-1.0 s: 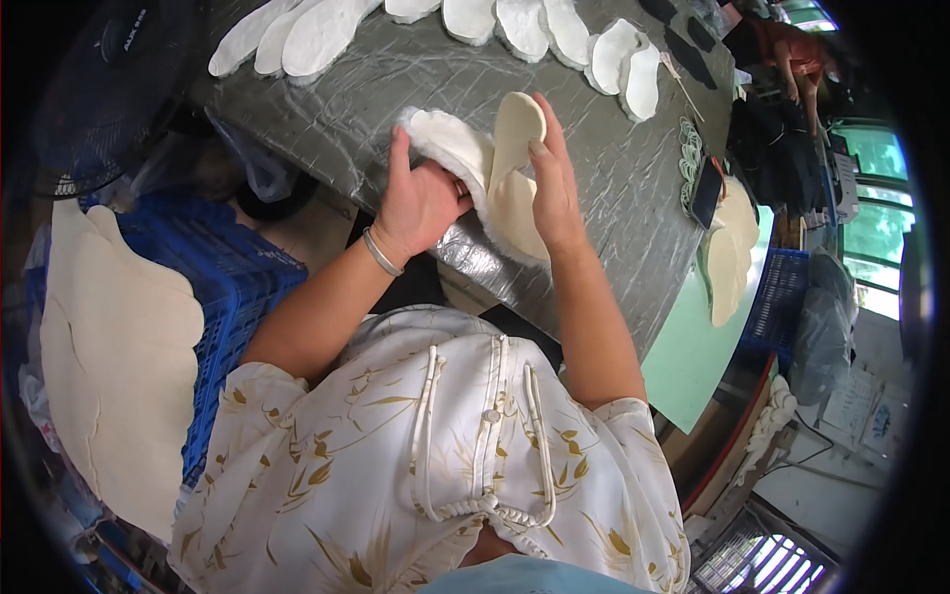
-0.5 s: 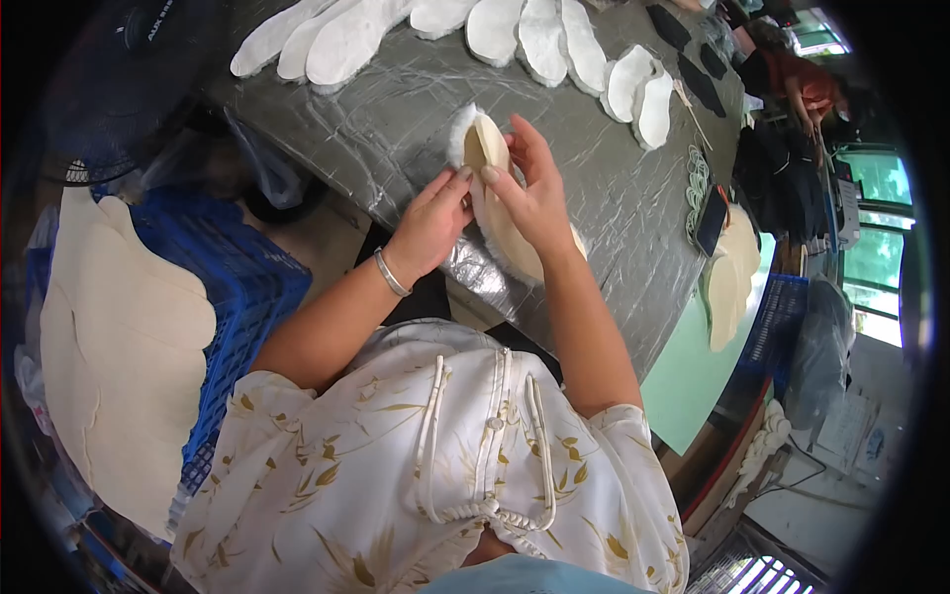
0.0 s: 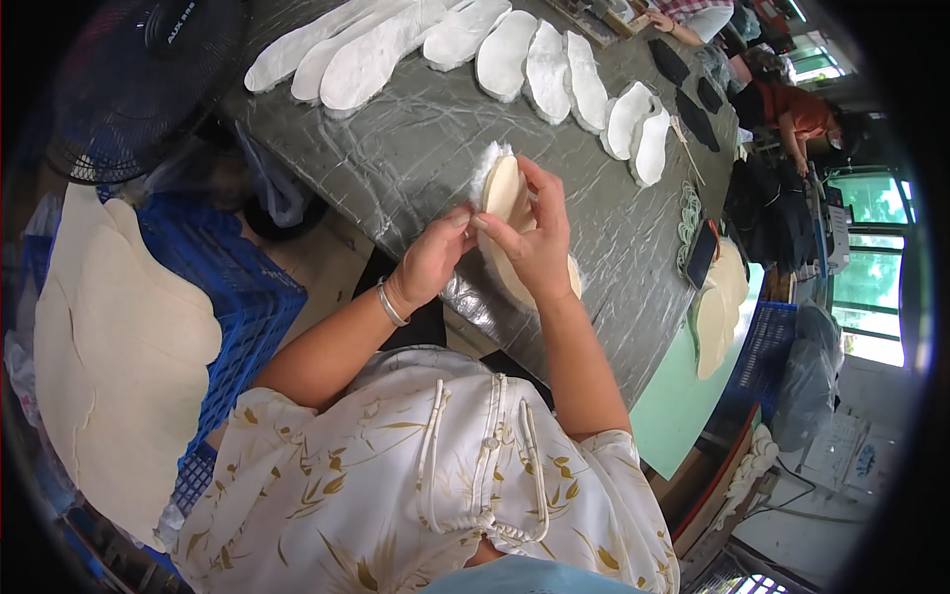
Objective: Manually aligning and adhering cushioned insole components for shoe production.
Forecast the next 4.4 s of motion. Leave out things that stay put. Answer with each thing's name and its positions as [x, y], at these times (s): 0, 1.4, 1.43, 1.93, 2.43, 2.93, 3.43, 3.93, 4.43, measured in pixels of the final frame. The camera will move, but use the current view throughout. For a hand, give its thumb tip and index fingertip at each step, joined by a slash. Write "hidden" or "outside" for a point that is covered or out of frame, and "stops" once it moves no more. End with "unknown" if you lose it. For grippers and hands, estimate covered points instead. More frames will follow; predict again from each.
white fleece insole liner: [481, 193] [501, 205] [502, 205] [533, 211] [497, 197] [491, 190] [680, 269] [562, 295] [557, 290]
beige foam insole: [505, 208] [493, 232] [494, 233] [522, 254] [548, 315] [670, 431] [685, 481] [612, 399] [607, 392]
left hand: [460, 215]/[495, 206] [479, 183]/[489, 194] [481, 184]/[491, 193] [526, 183]/[519, 200] [474, 115]/[459, 124] [533, 108]/[518, 113] [716, 208]/[725, 190] [487, 214]/[492, 203] [500, 225]/[497, 224]
right hand: [471, 223]/[516, 164] [532, 261]/[533, 243] [535, 263]/[537, 243] [548, 282]/[540, 263] [583, 390]/[575, 385] [735, 466]/[738, 442] [723, 470]/[748, 441] [634, 365]/[628, 340] [630, 355]/[621, 330]

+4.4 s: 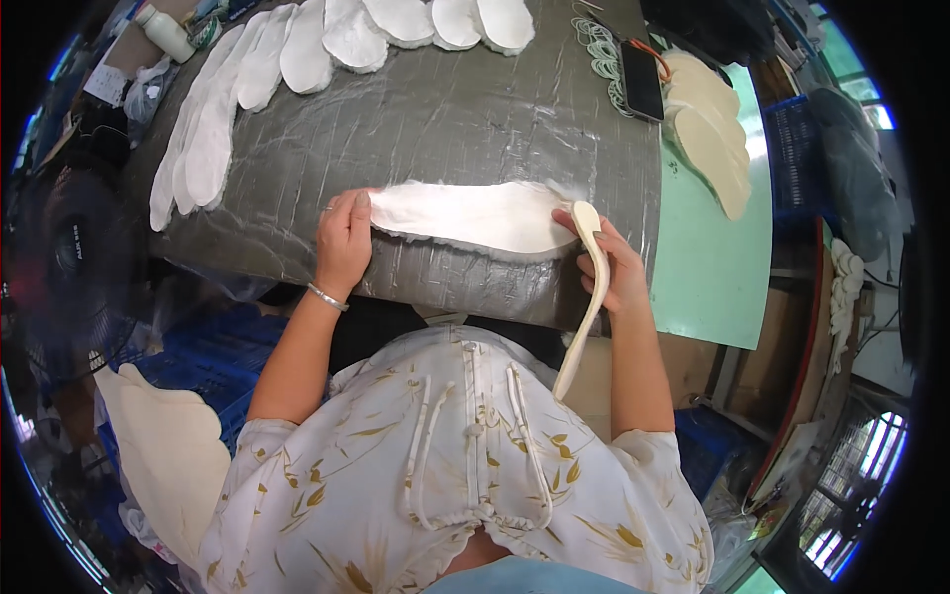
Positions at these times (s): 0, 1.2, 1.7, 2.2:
white fleece insole liner: [472, 215] [478, 224] [480, 233] [480, 233]
beige foam insole: [597, 294] [606, 301] [630, 271] [509, 267]
left hand: [362, 198]/[371, 196] [376, 244]/[373, 235] [358, 238]/[346, 191] [414, 237]/[418, 204]
right hand: [601, 239]/[578, 215] [621, 235]/[606, 211] [637, 220]/[620, 170] [625, 231]/[606, 178]

